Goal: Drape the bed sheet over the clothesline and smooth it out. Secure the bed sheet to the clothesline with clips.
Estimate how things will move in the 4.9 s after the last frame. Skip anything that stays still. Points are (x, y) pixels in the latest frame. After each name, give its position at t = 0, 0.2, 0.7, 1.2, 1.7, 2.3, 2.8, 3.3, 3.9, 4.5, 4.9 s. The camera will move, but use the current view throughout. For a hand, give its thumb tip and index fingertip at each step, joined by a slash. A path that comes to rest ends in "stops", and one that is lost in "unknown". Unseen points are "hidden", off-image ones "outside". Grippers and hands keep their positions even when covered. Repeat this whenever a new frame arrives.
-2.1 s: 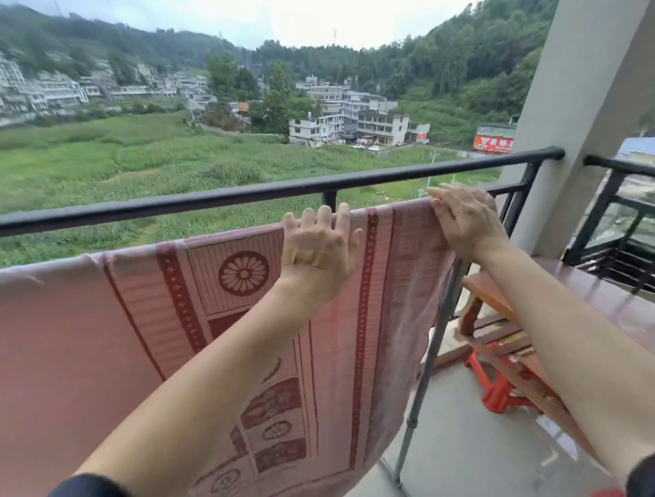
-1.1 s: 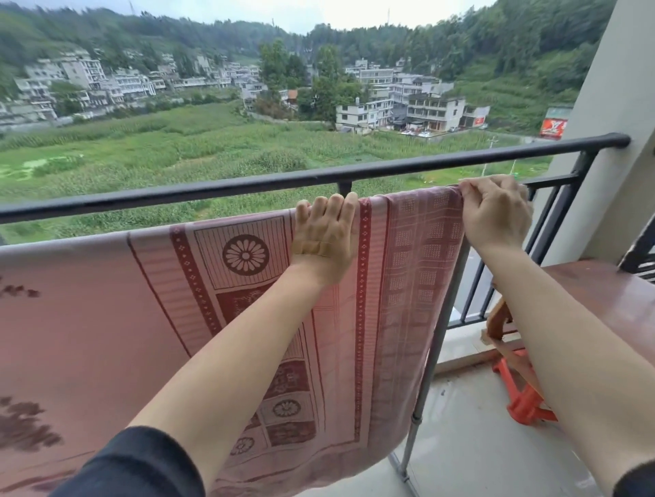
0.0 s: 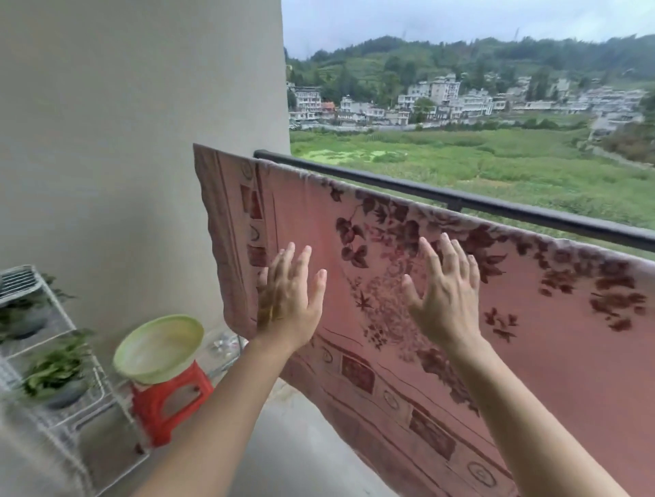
pink patterned bed sheet: (409, 318) (409, 318) (409, 318) (256, 213) (229, 201) (227, 204) (603, 401) stops
left hand: (321, 272)/(308, 249) (253, 278)/(244, 261) (194, 223)/(187, 214) (189, 182)/(180, 184) (200, 137)/(213, 148) (190, 137)/(195, 145) (236, 155)/(242, 154) (300, 309)/(322, 285) outside unknown
right hand: (407, 278)/(428, 240) (345, 272)/(358, 232) (271, 197)/(284, 172) (237, 164)/(252, 158) (227, 150)/(245, 159) (228, 153)/(244, 154) (262, 186)/(276, 168) (306, 355)/(341, 366) outside unknown

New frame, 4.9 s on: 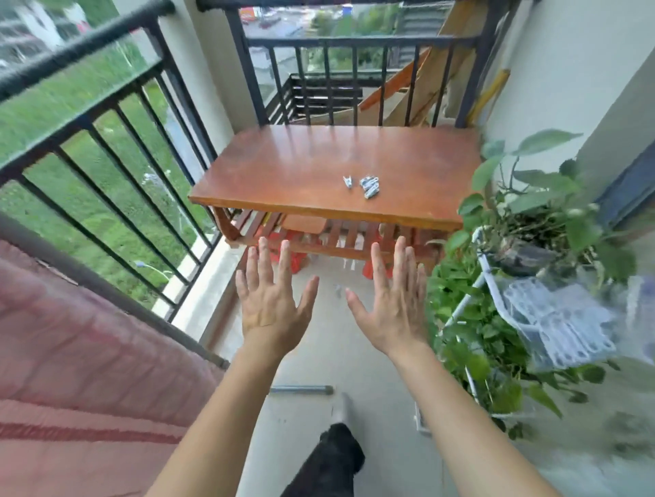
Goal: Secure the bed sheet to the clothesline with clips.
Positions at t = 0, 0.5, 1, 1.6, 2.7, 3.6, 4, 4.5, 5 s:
pink patterned bed sheet: (82, 379) (82, 379) (82, 379) (82, 379) outside outside outside outside outside
grey plastic clip: (348, 182) (348, 182) (348, 182) (332, 168) (109, 240) (88, 253) (116, 227) (123, 230) (123, 224)
left hand: (312, 277)/(282, 242) (322, 171)/(308, 158) (323, 167)/(314, 161) (310, 181)/(300, 180) (130, 300)/(128, 304) (105, 291)/(123, 322) (144, 273)/(142, 274) (119, 253)/(55, 216) (87, 248)/(88, 240)
right hand: (350, 290)/(382, 243) (342, 186)/(359, 162) (342, 174)/(350, 159) (331, 169)/(331, 169) (114, 251)/(121, 252) (77, 264)/(91, 275) (109, 236)/(116, 252) (113, 248)/(125, 259) (123, 244)/(129, 251)

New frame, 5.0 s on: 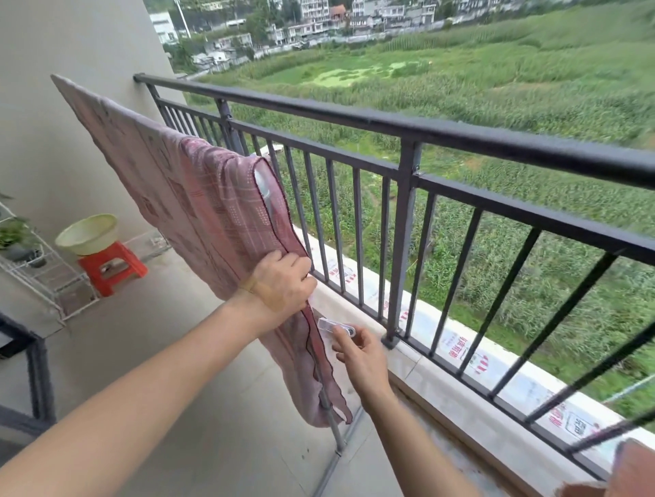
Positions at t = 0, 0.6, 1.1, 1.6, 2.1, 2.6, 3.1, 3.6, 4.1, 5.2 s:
pink patterned bed sheet: (205, 220) (200, 215) (202, 213) (199, 215) (186, 200) (174, 206) (287, 282) stops
grey plastic clip: (336, 328) (344, 333) (326, 325) (314, 300) (304, 282) (314, 272) stops
grey plastic clip: outside outside outside outside outside outside outside outside outside (452, 448)
left hand: (286, 297)/(289, 298) (288, 297)/(295, 304) (300, 285)/(307, 289) (303, 266)/(305, 272) (292, 238)/(296, 249) (338, 240)/(337, 239) (458, 340)/(452, 313) outside outside (377, 435)/(374, 417)
right hand: (336, 327)/(338, 332) (342, 334)/(344, 335) (334, 330)/(342, 344) (316, 302)/(327, 315) (311, 283)/(322, 297) (319, 295)/(356, 247) (520, 404)/(563, 396) outside outside (450, 453)/(459, 446)

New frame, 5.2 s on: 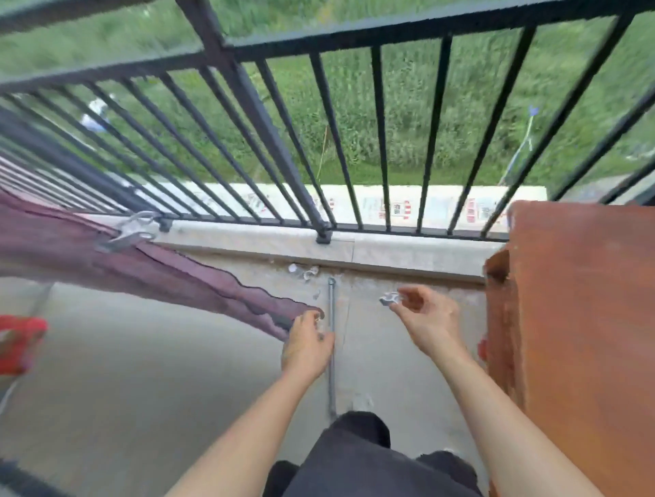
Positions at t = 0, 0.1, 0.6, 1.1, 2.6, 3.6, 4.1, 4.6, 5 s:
pink patterned bed sheet: (123, 266) (123, 266) (135, 272) (161, 273) (185, 275) (214, 148) stops
grey plastic clip: (392, 298) (357, 300) (330, 335) (331, 334) (300, 308) (285, 312) stops
left hand: (329, 330)/(321, 317) (304, 334)/(298, 321) (272, 339)/(262, 305) (284, 324)/(278, 328) (277, 310)/(273, 307) (293, 287)/(290, 279) (448, 318)/(442, 288) outside/(608, 490) outside/(584, 488)
right hand: (390, 305)/(395, 295) (361, 306)/(365, 298) (331, 341)/(333, 335) (331, 339)/(334, 328) (310, 314)/(308, 302) (318, 318)/(328, 284) (518, 363)/(542, 337) outside outside

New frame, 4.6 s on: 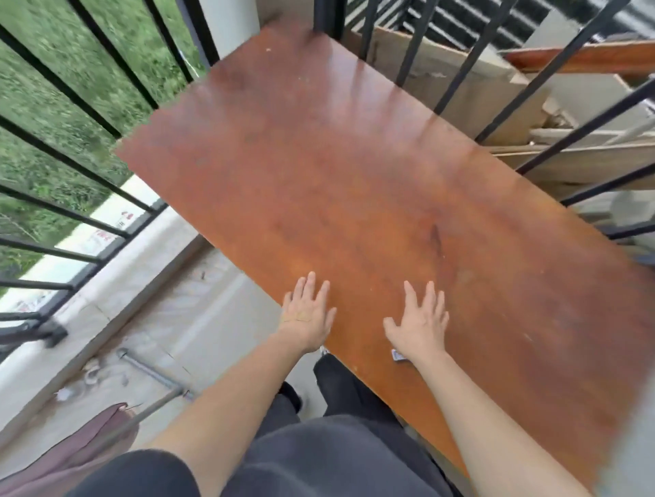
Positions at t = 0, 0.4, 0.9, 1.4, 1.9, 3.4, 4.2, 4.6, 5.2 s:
grey plastic clip: hidden (401, 309) (231, 310) outside hidden hidden hidden hidden hidden
left hand: (333, 304)/(325, 278) (328, 313)/(322, 291) (154, 401)/(127, 391) outside unknown
right hand: (388, 316)/(409, 283) (406, 314)/(404, 307) (215, 335)/(231, 320) outside unknown

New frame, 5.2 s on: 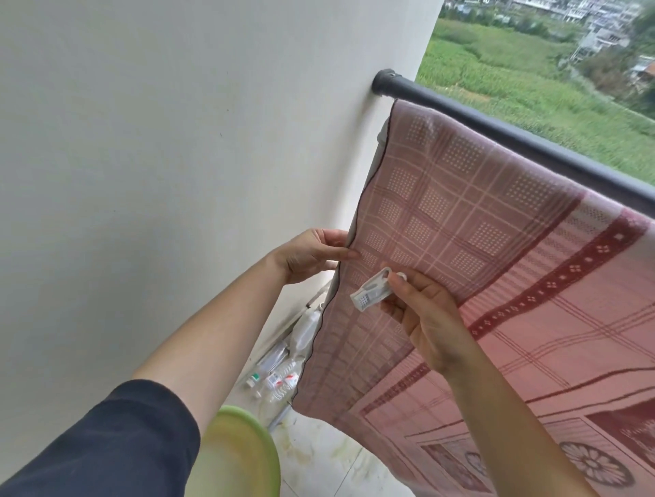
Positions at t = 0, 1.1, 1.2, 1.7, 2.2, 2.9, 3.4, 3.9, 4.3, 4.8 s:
pink patterned bed sheet: (501, 307) (471, 312) (473, 313) (454, 327) (451, 307) (442, 303) (453, 314) (474, 312) stops
grey plastic clip: (374, 290) (361, 80) (358, 77) (303, 114) (308, 192) (324, 232) (330, 237) (326, 231) (326, 231) hidden
left hand: (354, 260)/(364, 249) (340, 244)/(345, 240) (341, 243)/(345, 238) (339, 256)/(346, 249) (334, 245)/(337, 244) (333, 252)/(335, 250) (330, 253)/(334, 252) (272, 231)/(271, 231) (290, 276)/(266, 250) outside
right hand: (395, 280)/(380, 271) (362, 94)/(371, 57) (359, 91)/(371, 54) (300, 120)/(306, 93) (294, 186)/(297, 172) (308, 225)/(306, 217) (316, 226)/(311, 220) (288, 174)/(284, 144) (380, 308)/(385, 265) outside

